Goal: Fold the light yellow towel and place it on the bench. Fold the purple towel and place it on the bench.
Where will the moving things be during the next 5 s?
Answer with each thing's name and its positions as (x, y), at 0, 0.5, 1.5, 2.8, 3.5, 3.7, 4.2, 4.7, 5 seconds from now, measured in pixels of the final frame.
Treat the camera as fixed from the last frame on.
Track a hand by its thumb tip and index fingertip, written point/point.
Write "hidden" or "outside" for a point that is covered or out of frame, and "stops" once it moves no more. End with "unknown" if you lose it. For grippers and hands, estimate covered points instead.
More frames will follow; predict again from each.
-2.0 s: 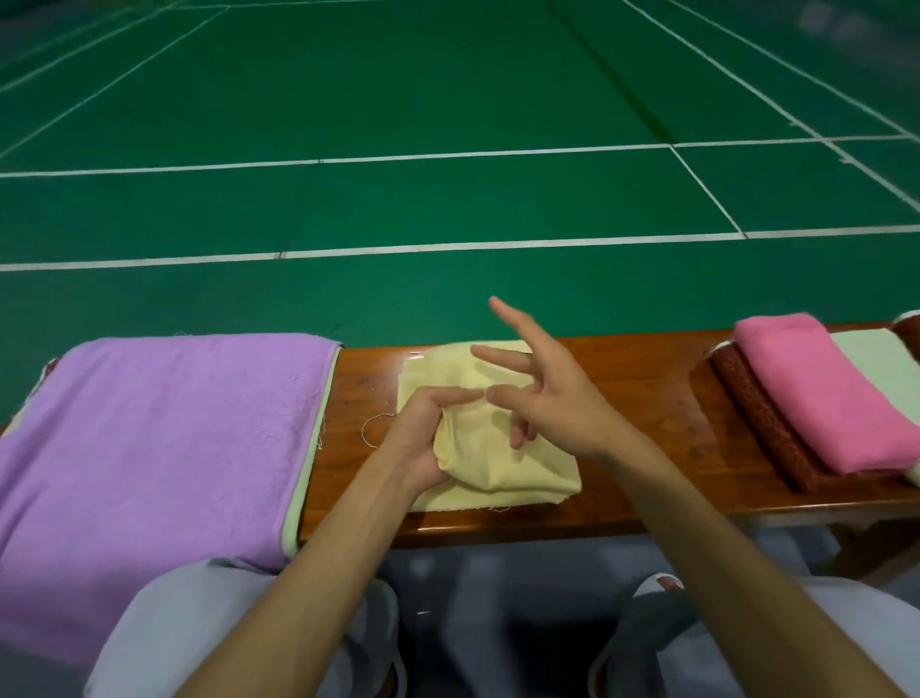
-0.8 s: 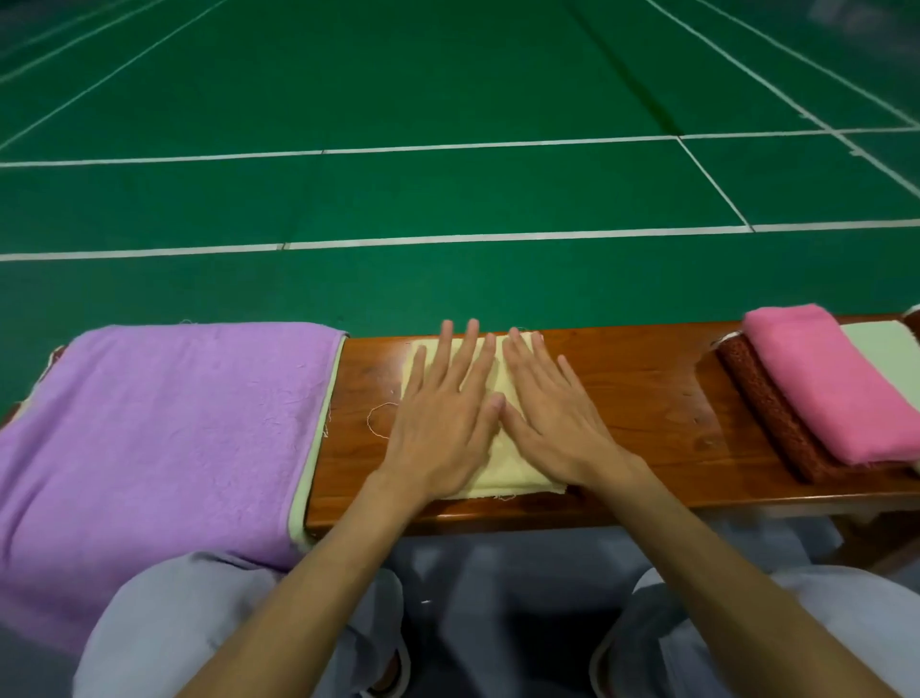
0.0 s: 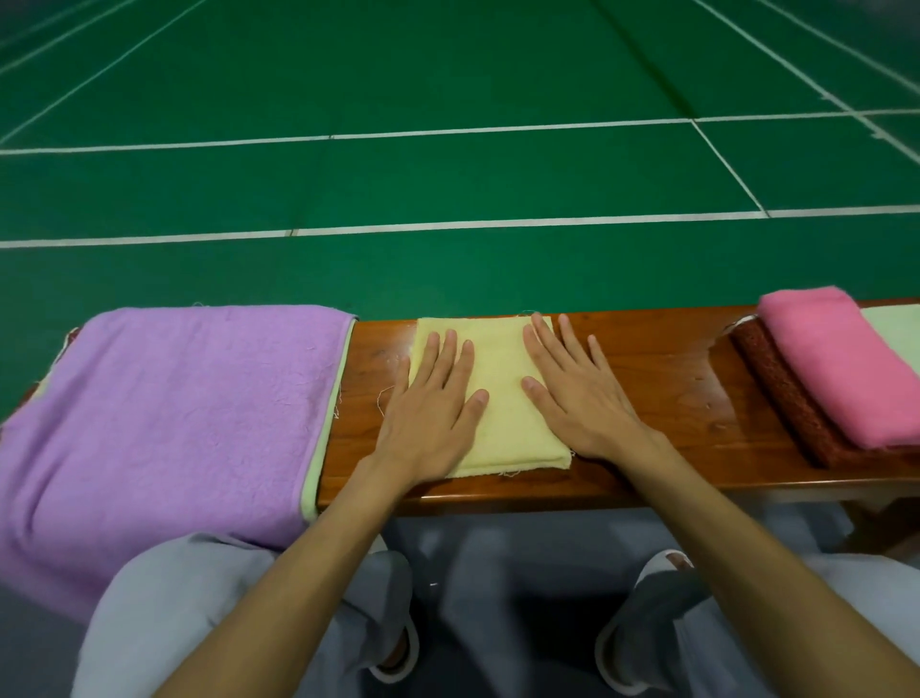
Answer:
light yellow towel: (493, 396) (482, 415) (479, 410) (593, 364) outside outside (914, 356) (914, 328) (914, 328)
left hand: (484, 386)/(464, 336) (470, 520)/(460, 401) (416, 381)/(400, 389) (555, 371)/(549, 369) outside/(907, 243) outside/(883, 280) outside (792, 333)/(784, 259) (397, 360)/(384, 295)
right hand: (527, 374)/(531, 323) (524, 512)/(504, 399) (514, 363)/(547, 395) (652, 354)/(644, 296) outside outside outside (808, 314)/(827, 247) (470, 349)/(501, 280)

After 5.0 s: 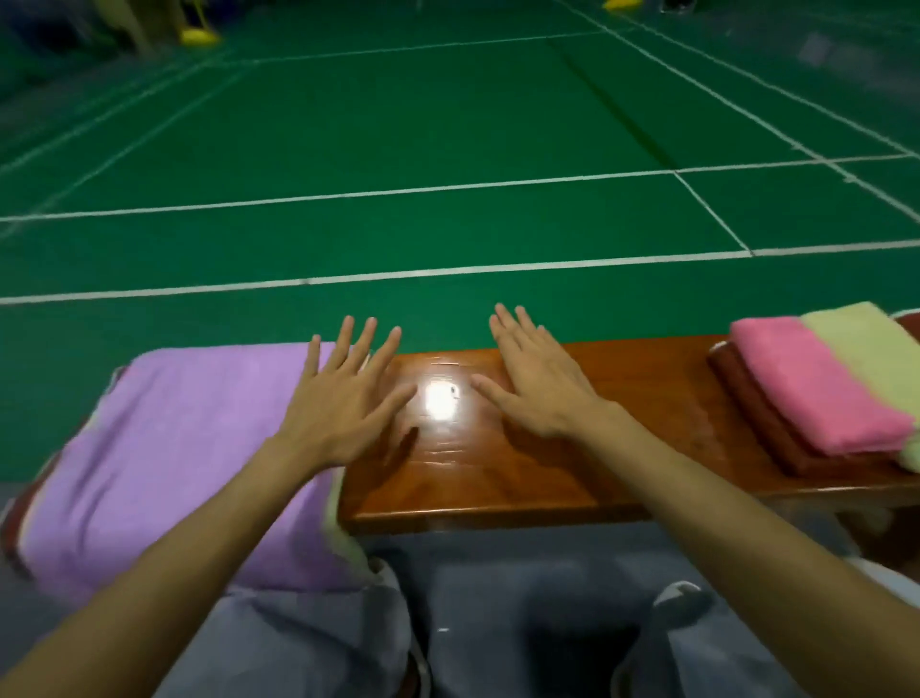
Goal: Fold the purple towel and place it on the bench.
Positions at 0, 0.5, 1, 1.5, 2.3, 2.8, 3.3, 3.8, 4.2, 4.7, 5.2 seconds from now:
purple towel: (194, 453) (201, 463) (199, 473) (414, 451) (515, 431) (515, 433) (519, 428) (522, 427) (524, 423) (520, 404) (521, 296)
left hand: (408, 384)/(395, 329) (127, 433)/(92, 439) (129, 400)/(126, 410) (320, 394)/(311, 414) (499, 421)/(487, 370) (448, 423)/(416, 376) (409, 413)/(402, 416) (409, 419)/(414, 390) (386, 403)/(380, 384) (379, 334)/(384, 339) (358, 325)/(360, 328)
right hand: (471, 374)/(496, 314) (338, 407)/(350, 424) (399, 372)/(386, 380) (556, 358)/(567, 350) (505, 424)/(511, 367) (579, 404)/(600, 360) (631, 406)/(650, 418) (630, 400)/(623, 344) (663, 382)/(652, 359) (630, 310)/(655, 317) (689, 294)/(716, 299)

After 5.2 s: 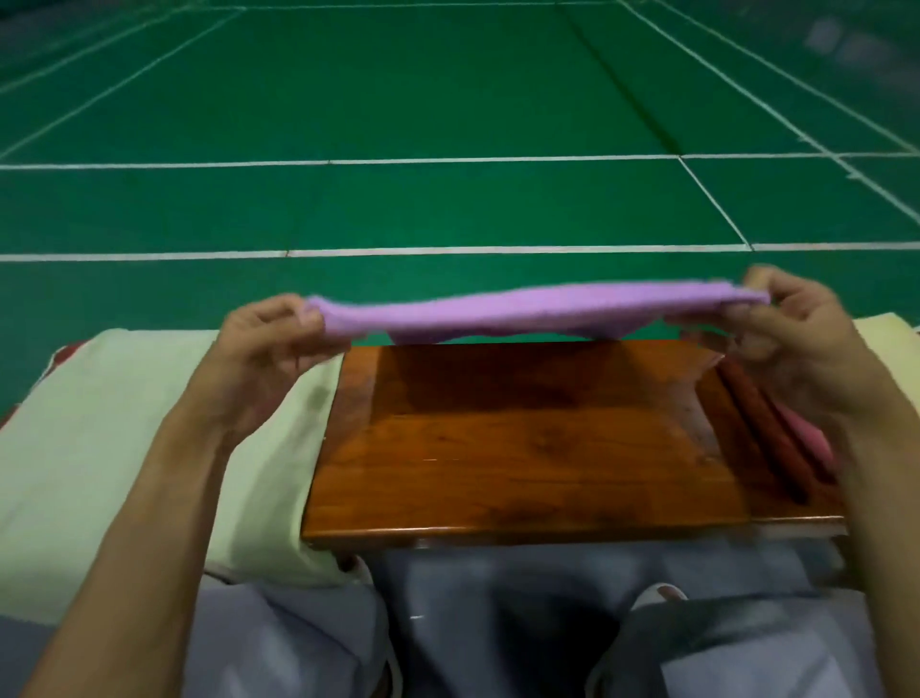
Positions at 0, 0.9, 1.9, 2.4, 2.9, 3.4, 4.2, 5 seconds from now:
purple towel: (532, 309) (523, 448) (514, 446) (516, 444) (509, 424) (509, 325) (504, 433) (502, 433)
left hand: (326, 324)/(332, 324) (428, 378)/(437, 387) (404, 398)/(367, 384) (393, 396)/(381, 397) (362, 380)/(362, 359) (320, 320)/(323, 311) (501, 416)/(497, 363) (450, 411)/(407, 351)
right hand: (720, 305)/(751, 311) (619, 391)/(624, 407) (626, 382)/(647, 370) (632, 392)/(640, 386) (668, 380)/(648, 360) (692, 311)/(673, 288) (501, 436)/(491, 381) (598, 389)/(645, 351)

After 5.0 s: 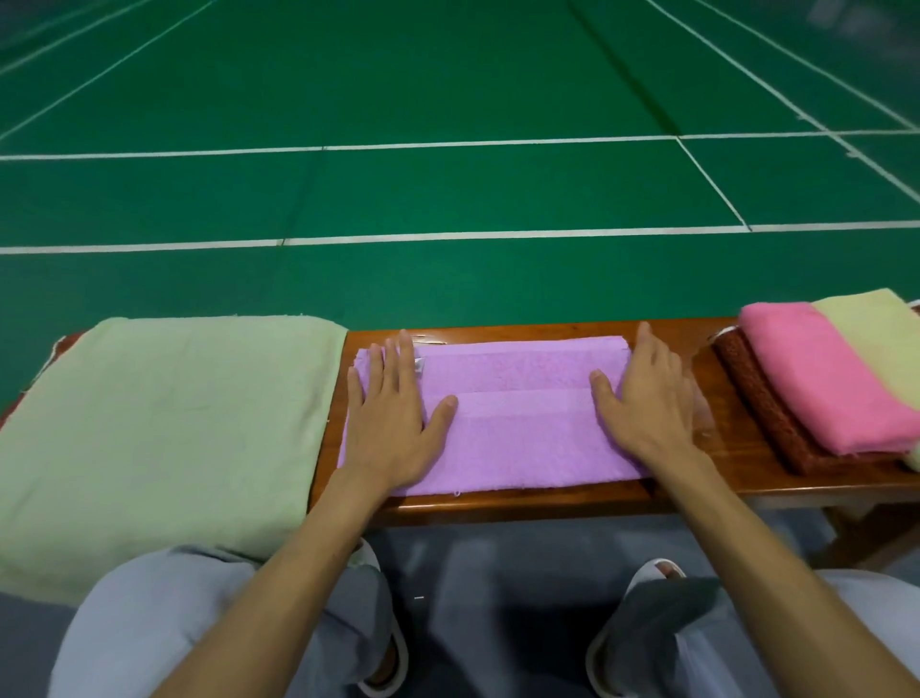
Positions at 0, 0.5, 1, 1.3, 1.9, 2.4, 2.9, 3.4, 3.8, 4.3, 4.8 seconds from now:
purple towel: (503, 413) (526, 413) (513, 419) (480, 406) (463, 412) (465, 414) (459, 414) (468, 436) (476, 402) stops
left hand: (452, 393)/(408, 334) (546, 429)/(520, 371) (495, 321)/(536, 329) (468, 408)/(480, 354) (411, 350)/(373, 313) (458, 405)/(428, 351) (459, 501)/(434, 386) (406, 473)/(424, 453) (403, 381)/(406, 415) (447, 383)/(443, 332) (424, 390)/(422, 356)
right hand: (597, 368)/(643, 330) (623, 360)/(632, 363) (529, 378)/(520, 321) (532, 353)/(514, 304) (476, 369)/(511, 313) (479, 400)/(493, 343) (473, 456)/(486, 362) (542, 489)/(525, 469) (519, 366)/(536, 387) (526, 359)/(552, 342) (518, 392)/(517, 354)

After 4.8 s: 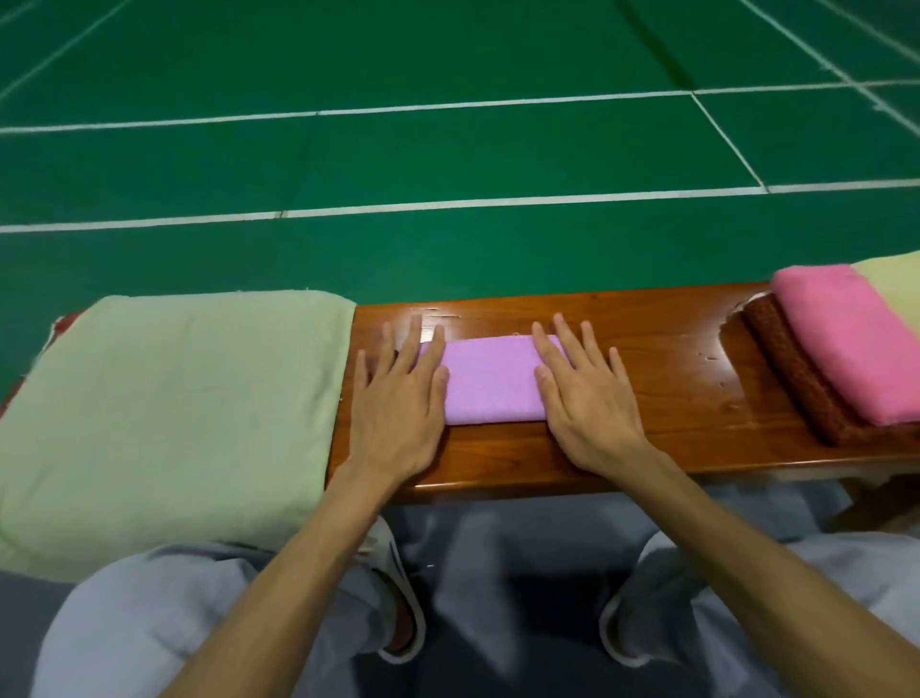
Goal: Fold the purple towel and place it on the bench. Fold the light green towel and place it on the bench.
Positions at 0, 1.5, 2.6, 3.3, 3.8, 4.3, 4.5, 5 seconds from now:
purple towel: (493, 379) (809, 287) outside outside hidden hidden hidden hidden
light green towel: (175, 417) (175, 417) (175, 417) (175, 417) (175, 417) (189, 435) (186, 442) (193, 439)
left hand: (440, 366)/(437, 330) (741, 236)/(717, 229) outside outside (410, 319)/(399, 265) (53, 399)/(30, 405) (30, 401)/(29, 404) (87, 388)/(74, 409)
right hand: (539, 366)/(536, 326) (878, 314)/outside outside outside (477, 346)/(486, 311) (319, 379)/(330, 388) (330, 375)/(333, 396) (303, 390)/(323, 395)

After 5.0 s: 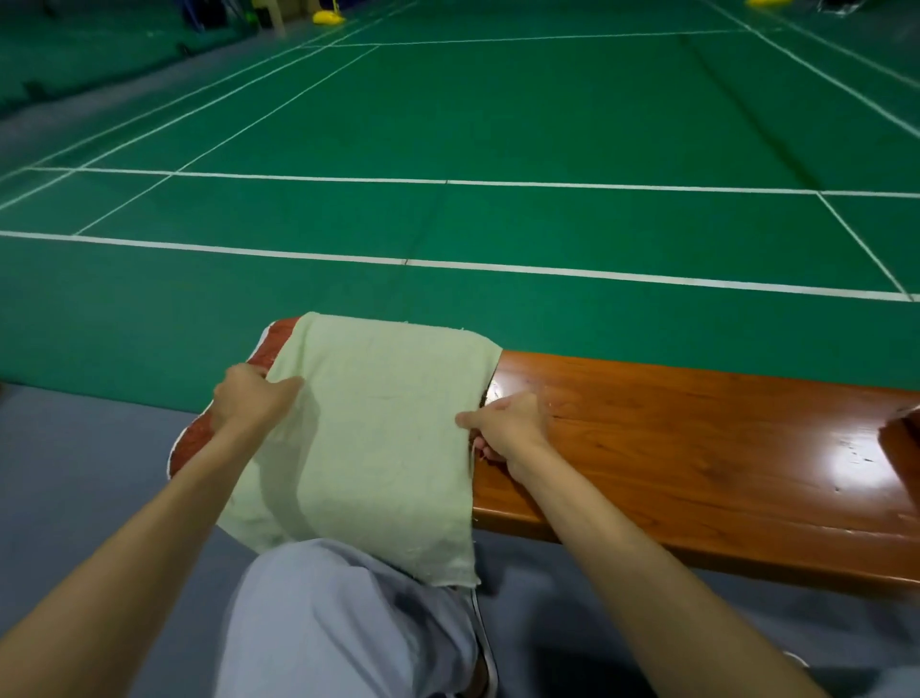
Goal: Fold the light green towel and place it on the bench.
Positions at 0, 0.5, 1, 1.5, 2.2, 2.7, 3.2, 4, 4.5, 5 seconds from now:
light green towel: (377, 436) (493, 449) (666, 467) (669, 473) (659, 477) (694, 474) (694, 464) (791, 296) (678, 473) (672, 462)
left hand: (297, 380)/(284, 395) (417, 385)/(414, 384) (538, 429)/(539, 415) (616, 440)/(597, 383) (532, 438)/(504, 448) (533, 433)/(536, 389) (529, 420)/(516, 417) (561, 297)/(527, 291) (492, 555)/(498, 544) (627, 446)/(620, 395)
right hand: (459, 414)/(474, 422) (664, 386)/(664, 402) (807, 472)/(836, 430) (695, 464)/(701, 402) (761, 476)/(801, 502) (843, 474)/(809, 418) (852, 449)/(837, 447) outside (888, 615)/(860, 612) (658, 465)/(653, 410)

